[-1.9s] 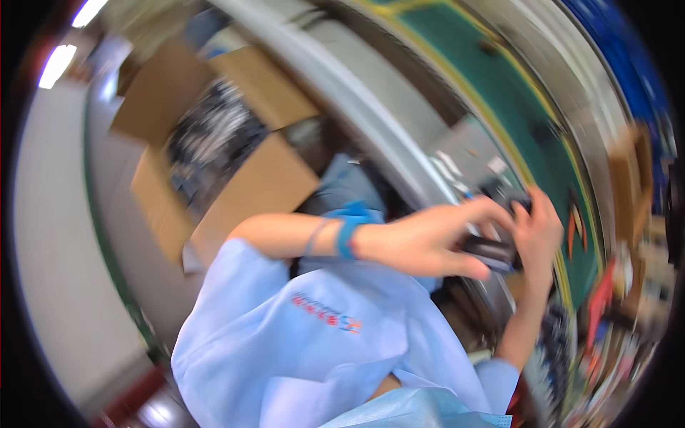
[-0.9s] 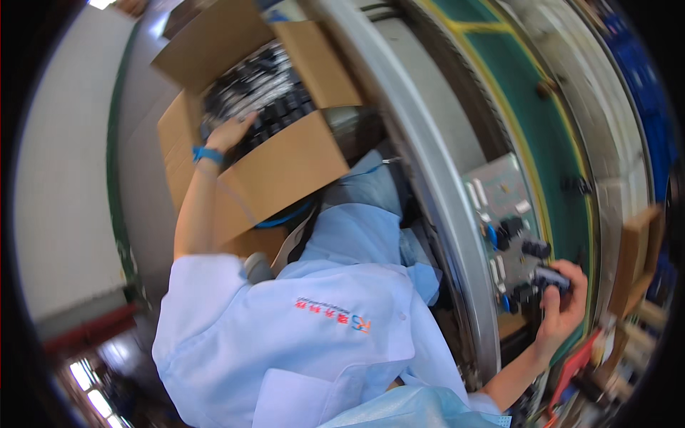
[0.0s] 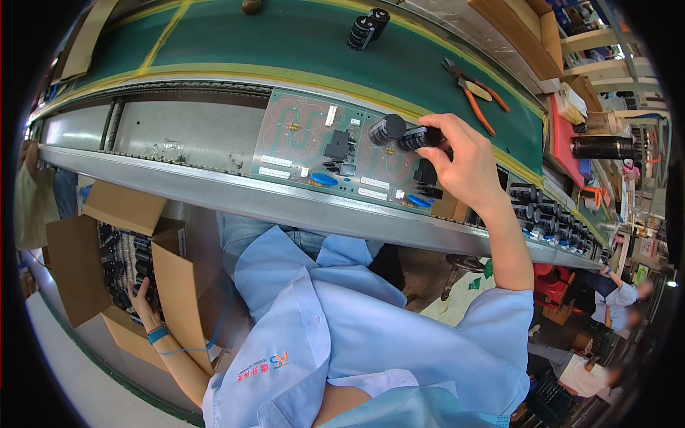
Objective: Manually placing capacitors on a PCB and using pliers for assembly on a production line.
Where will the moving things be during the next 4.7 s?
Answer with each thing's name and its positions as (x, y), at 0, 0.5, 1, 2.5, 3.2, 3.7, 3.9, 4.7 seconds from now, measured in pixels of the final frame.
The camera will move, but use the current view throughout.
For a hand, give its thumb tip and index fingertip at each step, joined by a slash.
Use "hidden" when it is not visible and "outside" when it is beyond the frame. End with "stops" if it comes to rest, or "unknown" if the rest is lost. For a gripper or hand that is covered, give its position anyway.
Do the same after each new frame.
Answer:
black cylindrical capacitor: hidden (101, 235) (167, 195) (365, 186) (411, 167) (390, 164) stops
black cylindrical capacitor: hidden hidden hidden (326, 170) (344, 243) (317, 261) (312, 265) (339, 228)
black cylindrical capacitor: hidden hidden hidden (304, 193) (314, 245) (286, 259) (284, 248) (289, 229)
left hand: (146, 279)/(136, 274) (99, 248)/(96, 216) (173, 194)/(169, 156) (359, 211)/(341, 136) (350, 267)/(362, 218) (322, 276)/(334, 254) (320, 272)/(331, 247) (326, 243)/(329, 216)
right hand: (428, 148)/(427, 121) (414, 153)/(413, 129) (391, 152)/(390, 125) (359, 219)/(372, 154) (411, 184)/(425, 153) (393, 180)/(401, 150) (393, 178)/(401, 149) (399, 178)/(403, 147)

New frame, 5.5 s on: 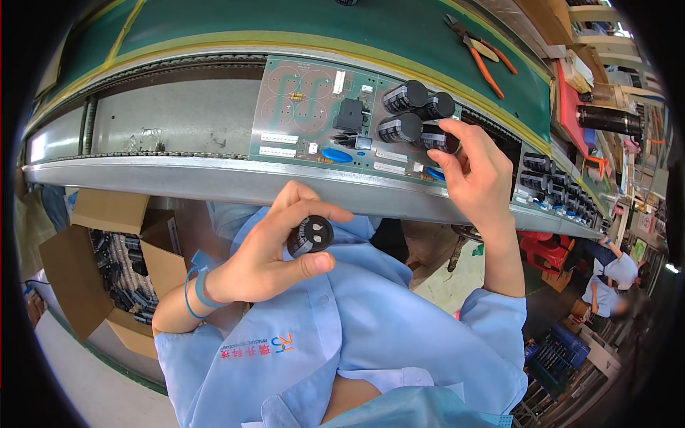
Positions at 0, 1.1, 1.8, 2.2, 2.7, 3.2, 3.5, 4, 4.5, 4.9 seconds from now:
black cylindrical capacitor: (310, 235) (320, 204) (334, 97) (322, 52) (313, 67) (304, 74) (302, 76) (330, 79) stops
black cylindrical capacitor: hidden hidden hidden hidden hidden hidden (90, 240) (153, 175) (350, 138) (390, 80)
black cylindrical capacitor: hidden hidden hidden hidden hidden hidden (102, 236) (175, 213) (336, 189) (298, 214)
left hand: (336, 271)/(342, 220) (307, 221)/(308, 168) (104, 235)/(92, 216) (118, 269)/(98, 256) (114, 244)/(99, 246) (106, 230)/(95, 235) (89, 234)/(88, 235) (139, 194)/(160, 146) (341, 151)/(347, 115) (311, 244)/(333, 186)
right hand: (437, 153)/(445, 129) (434, 150)/(439, 123) (351, 113)/(333, 68) (334, 64)/(307, 26) (321, 76)/(306, 44) (308, 84)/(313, 64) (308, 89)/(303, 67) (335, 87)/(328, 61) (372, 165)/(362, 116) (402, 93)/(402, 61)

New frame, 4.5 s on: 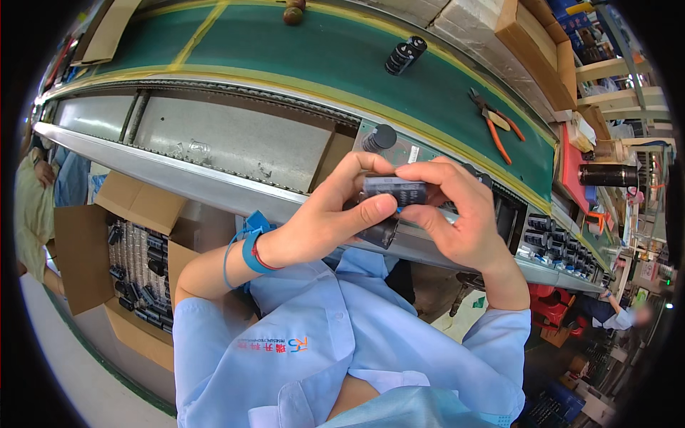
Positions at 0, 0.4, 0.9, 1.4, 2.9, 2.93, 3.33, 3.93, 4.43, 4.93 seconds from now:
black cylindrical capacitor: (394, 192) (423, 147) (412, 155) (410, 154) (420, 153) stops
black cylindrical capacitor: (377, 228) (339, 244) (334, 259) (336, 216) (384, 170) (383, 171) (381, 174) (379, 170) (389, 175) (389, 175)
black cylindrical capacitor: (399, 60) (399, 60) (399, 60) (399, 60) (373, 59) (363, 58) (373, 67) (395, 87) (423, 117) (442, 182)
black cylindrical capacitor: (413, 49) (413, 49) (413, 49) (413, 49) (387, 45) (376, 41) (378, 59) (383, 96) (387, 141) (313, 140)
left hand: (387, 200)/(390, 173) (346, 270)/(370, 227) (328, 261)/(342, 228) (314, 205)/(339, 194) (396, 37)/(382, 30) (383, 32)/(368, 28) (368, 47)/(366, 28) (374, 45)/(361, 27) (399, 126)/(409, 82) (330, 148)/(333, 116)
right hand: (405, 213)/(404, 176) (429, 158)/(433, 132) (418, 165)/(418, 140) (414, 161)/(414, 139) (401, 185)/(392, 163) (400, 185)/(391, 162) (398, 188)/(387, 165) (390, 182)/(379, 155) (441, 155)/(446, 100) (447, 194)/(448, 168)

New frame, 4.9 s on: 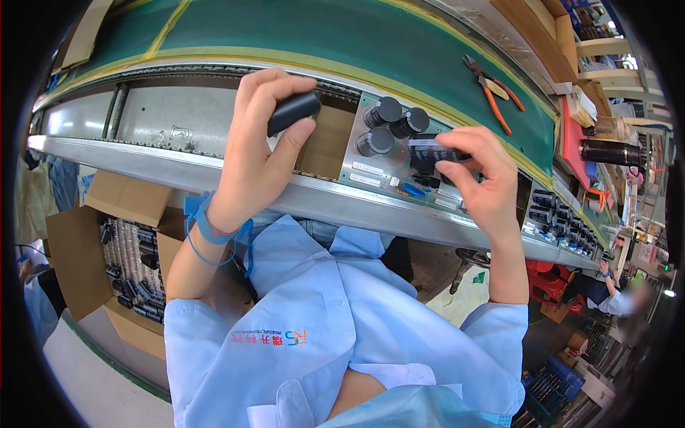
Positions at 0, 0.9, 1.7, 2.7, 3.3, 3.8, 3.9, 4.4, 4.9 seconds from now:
orange-handled pliers: (492, 90) (492, 90) (492, 90) (498, 93) (423, 67) (387, 115) (387, 116) (402, 115) (412, 102)
black cylindrical capacitor: (437, 153) (399, 154) (407, 160) stops
black cylindrical capacitor: (291, 112) (292, 85) (325, 122) (259, 120) (264, 108) (283, 132) (285, 134) (292, 135) (303, 125)
left hand: (310, 120)/(311, 85) (303, 90)/(301, 45) (334, 151)/(330, 99) (283, 144)/(271, 81) (291, 142)/(276, 63) (318, 177)/(298, 82) (320, 177)/(300, 85) (322, 178)/(308, 90) (331, 152)/(317, 87)
right hand: (443, 166)/(444, 137) (410, 168)/(407, 140) (417, 164)/(412, 139) (503, 105)/(510, 89) (412, 117)/(414, 41) (402, 150)/(393, 70) (406, 148)/(398, 71) (444, 111)/(439, 56) (451, 95)/(449, 44)

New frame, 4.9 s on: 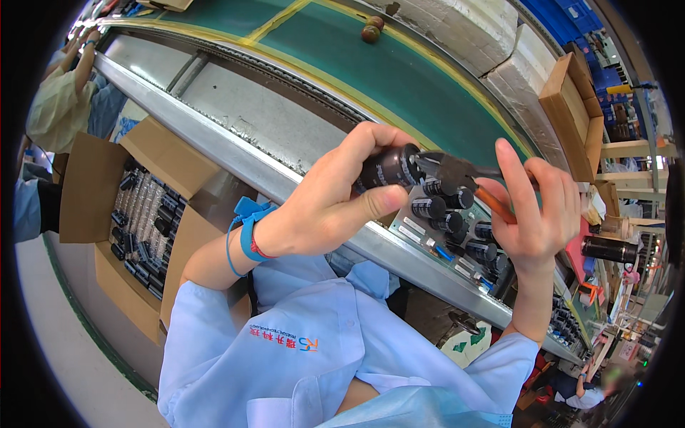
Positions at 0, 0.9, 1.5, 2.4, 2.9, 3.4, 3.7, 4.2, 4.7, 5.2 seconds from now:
orange-handled pliers: (471, 180) (518, 152) (516, 147) (540, 159) (419, 190) (407, 214) (405, 210) (403, 208) (444, 170) (493, 119)
black cylindrical capacitor: (390, 169) (436, 76) stops
black cylindrical capacitor: hidden hidden hidden (224, 173) (321, 179) (328, 203) (326, 204) (323, 197) (368, 151) (455, 94)
black cylindrical capacitor: hidden hidden hidden (221, 208) (292, 201) (297, 230) (296, 230) (295, 226) (320, 202) (342, 189)
left hand: (407, 197)/(405, 144) (358, 108)/(363, 72) (170, 228)/(171, 206) (194, 181)/(224, 168) (299, 184)/(317, 144) (298, 217)/(318, 181) (303, 224)/(314, 181) (299, 217)/(313, 174) (332, 177)/(344, 150) (355, 215)/(358, 144)
right hand: (492, 179)/(504, 144) (513, 160)/(522, 144) (516, 157)/(524, 144) (527, 167)/(538, 144) (417, 215)/(432, 164) (412, 227)/(424, 176) (408, 227)/(423, 172) (436, 198)/(450, 167) (453, 176)/(466, 142) (492, 129)/(504, 111)

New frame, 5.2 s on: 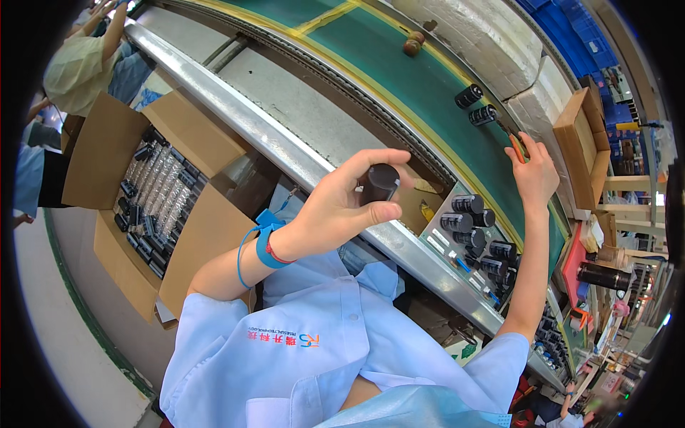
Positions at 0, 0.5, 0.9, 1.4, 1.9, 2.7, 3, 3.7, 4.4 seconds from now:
orange-handled pliers: (514, 141) (524, 169) (455, 200) (451, 207) (456, 206) (468, 182) (489, 121) (508, 104) (510, 97)
black cylindrical capacitor: (378, 186) (362, 165) (375, 177) (385, 193) (384, 189) (402, 163) (446, 104) (458, 88) (458, 88)
left hand: (396, 208)/(402, 146) (371, 183)/(373, 139) (355, 194)/(381, 150) (369, 207)/(400, 163) (372, 193)/(394, 162) (390, 165)/(401, 131) (288, 128)/(290, 92) (158, 215)/(133, 214) (158, 211)/(148, 195)
right hand: (509, 151)/(522, 135) (513, 177)/(533, 149) (446, 219)/(466, 174) (451, 225)/(468, 179) (473, 205)/(488, 178) (481, 186)/(495, 156) (498, 139)/(506, 113) (509, 115)/(517, 97) (515, 112)/(523, 91)

